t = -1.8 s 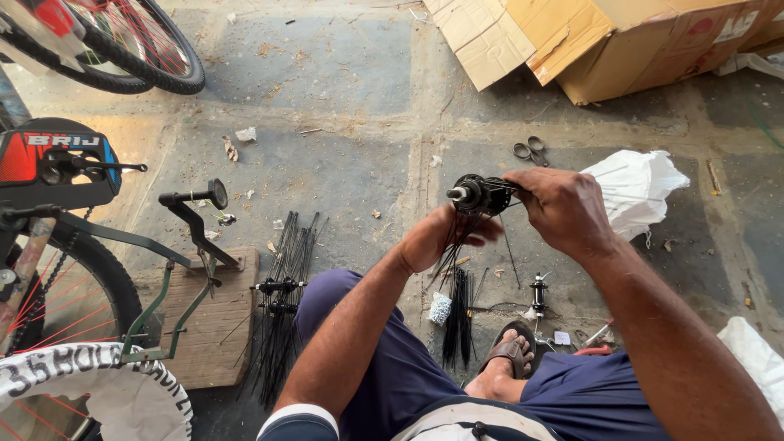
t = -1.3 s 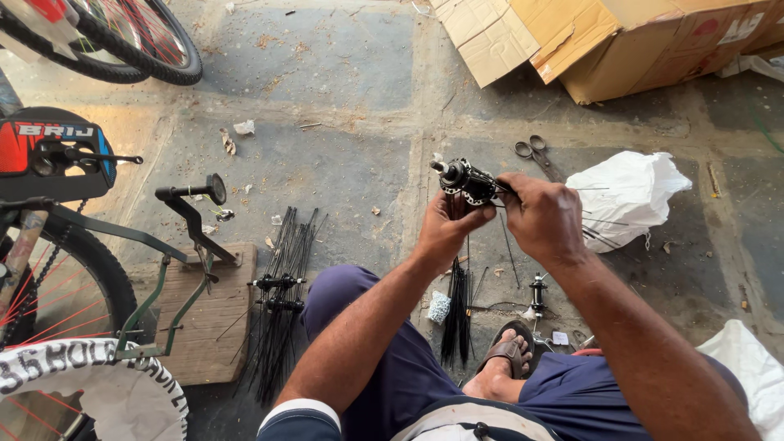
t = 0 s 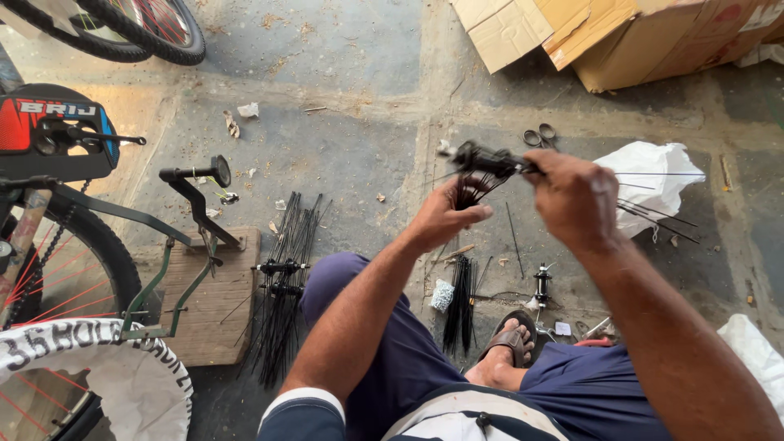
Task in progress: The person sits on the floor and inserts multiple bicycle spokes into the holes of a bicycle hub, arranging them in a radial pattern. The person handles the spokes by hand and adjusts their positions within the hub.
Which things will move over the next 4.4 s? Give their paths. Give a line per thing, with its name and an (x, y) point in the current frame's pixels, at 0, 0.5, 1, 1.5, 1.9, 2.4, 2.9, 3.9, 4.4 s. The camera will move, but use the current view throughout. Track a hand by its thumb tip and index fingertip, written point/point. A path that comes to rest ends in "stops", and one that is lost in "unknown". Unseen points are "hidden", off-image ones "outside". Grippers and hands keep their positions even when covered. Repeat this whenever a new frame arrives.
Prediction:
black bicycle hub with inserted spokes: (488, 162) (498, 204) (452, 224) (435, 229) (435, 233) (448, 232) (470, 221) (461, 242) (463, 223)
single black spoke: hidden (557, 218) (570, 240) (538, 245) (533, 241) (555, 236) (543, 225) (574, 209) hidden
left hand: (494, 208)/(489, 198) (456, 208)/(451, 200) (434, 203)/(424, 201) (424, 204)/(409, 205) (409, 202)/(398, 205) (420, 216)/(395, 215) (440, 204)/(414, 206) (426, 217)/(400, 221) (435, 210)/(397, 216)
right hand: (531, 166)/(527, 158) (524, 230)/(531, 221) (557, 248)/(552, 241) (530, 249)/(527, 241) (528, 247)/(523, 240) (544, 244)/(537, 239) (521, 232)/(519, 228) (560, 211)/(571, 209) (505, 243)/(507, 237)

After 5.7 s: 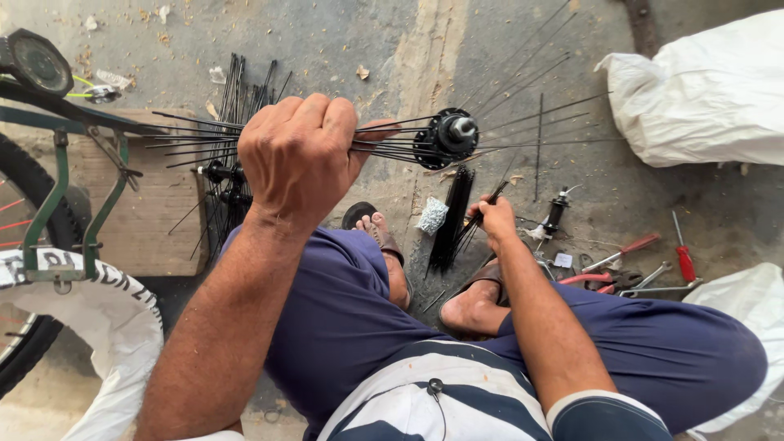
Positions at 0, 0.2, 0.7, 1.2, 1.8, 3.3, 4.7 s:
black bicycle hub with inserted spokes: (446, 137) (442, 140) (443, 135) (454, 163) (454, 237) (430, 243) (413, 246)
small bunch of black spokes: (486, 208) (508, 209) (566, 197) (645, 238) outside (605, 324) (490, 302)
left hand: (396, 119)/(332, 141) (390, 120)/(326, 139) (390, 109)/(332, 127) (410, 134)/(351, 140) (415, 190)/(382, 171) (397, 199)/(368, 178) (388, 192)/(349, 182)
right hand: (477, 191)/(477, 188) (522, 163)/(519, 161) (573, 166)/(568, 163) outside outside (546, 313)/(523, 288) (448, 290)/(473, 284)

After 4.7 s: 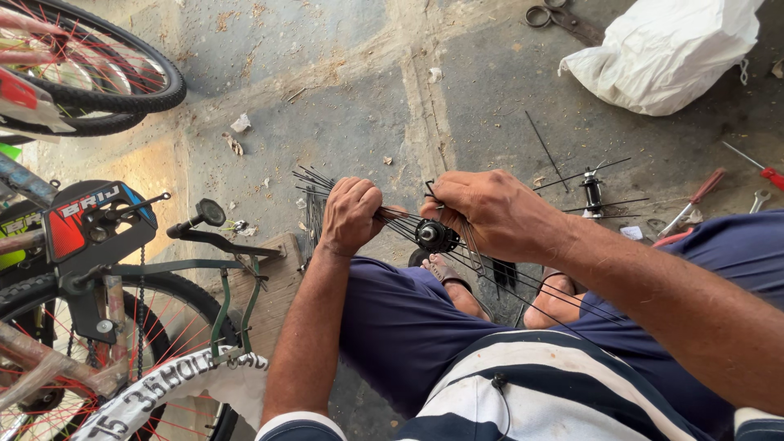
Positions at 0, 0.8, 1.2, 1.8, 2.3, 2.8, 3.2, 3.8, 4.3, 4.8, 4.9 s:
black bicycle hub with inserted spokes: (435, 235) (439, 223) (437, 220) (443, 215) (443, 212) (447, 211) (447, 210) (445, 206) (442, 205) (437, 209) (435, 209)
small bunch of black spokes: (461, 220) (492, 187) (517, 191) (517, 199) (522, 190) (525, 203) (504, 208) (488, 193) (517, 142) (482, 169) (481, 172)
left hand: (401, 204)/(372, 205) (403, 201)/(373, 200) (405, 201)/(372, 202) (399, 195)/(373, 197) (401, 194)/(375, 193) (406, 191)/(377, 195) (405, 191)/(376, 193) (403, 189)/(374, 194) (401, 188)/(369, 195) (393, 190)/(365, 195) (392, 190)/(365, 195)
right hand: (424, 219)/(448, 216) (438, 192)/(446, 201) (459, 182)/(462, 192) (462, 186)/(475, 186) (463, 166)/(460, 136) (474, 177)/(472, 148) (442, 193)/(443, 164) (445, 200)/(434, 181) (493, 161)/(479, 164) (461, 189)/(454, 187) (455, 196)/(450, 192)

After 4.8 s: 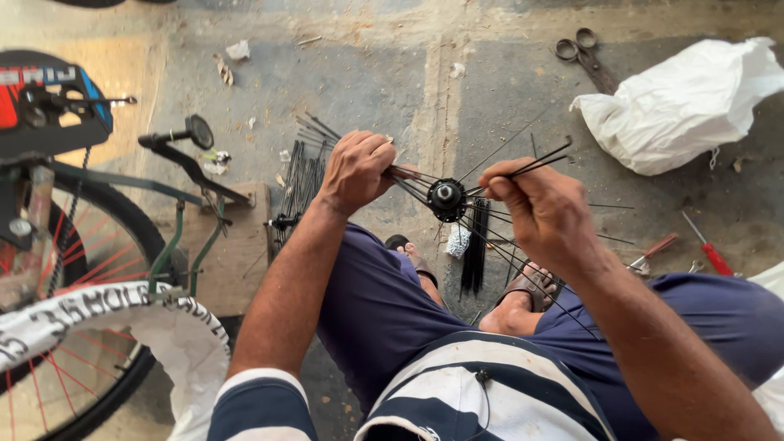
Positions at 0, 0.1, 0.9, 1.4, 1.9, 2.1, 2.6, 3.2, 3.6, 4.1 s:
black bicycle hub with inserted spokes: (447, 198) (445, 197) (450, 198) (449, 164) (441, 148) (444, 134) (440, 132) (443, 143) (444, 142) (469, 145)
single black spoke: hidden hidden hidden (507, 243) hidden hidden hidden (497, 268) (505, 251) (649, 194)
left hand: (409, 167)/(381, 164) (409, 167)/(381, 163) (410, 168)/(385, 164) (410, 146)/(373, 152) (402, 134)/(363, 148) (398, 119)/(367, 139) (395, 121)/(370, 132) (402, 131)/(367, 148) (393, 133)/(365, 145) (412, 132)/(388, 146)
right hand: (494, 183)/(487, 180) (487, 189)/(482, 183) (500, 191)/(499, 172) (486, 312)/(480, 303) (512, 243)/(524, 236) (504, 239)/(519, 228) (499, 221)/(507, 213) (490, 257)/(496, 250) (488, 239)/(490, 232) (589, 200)/(589, 195)

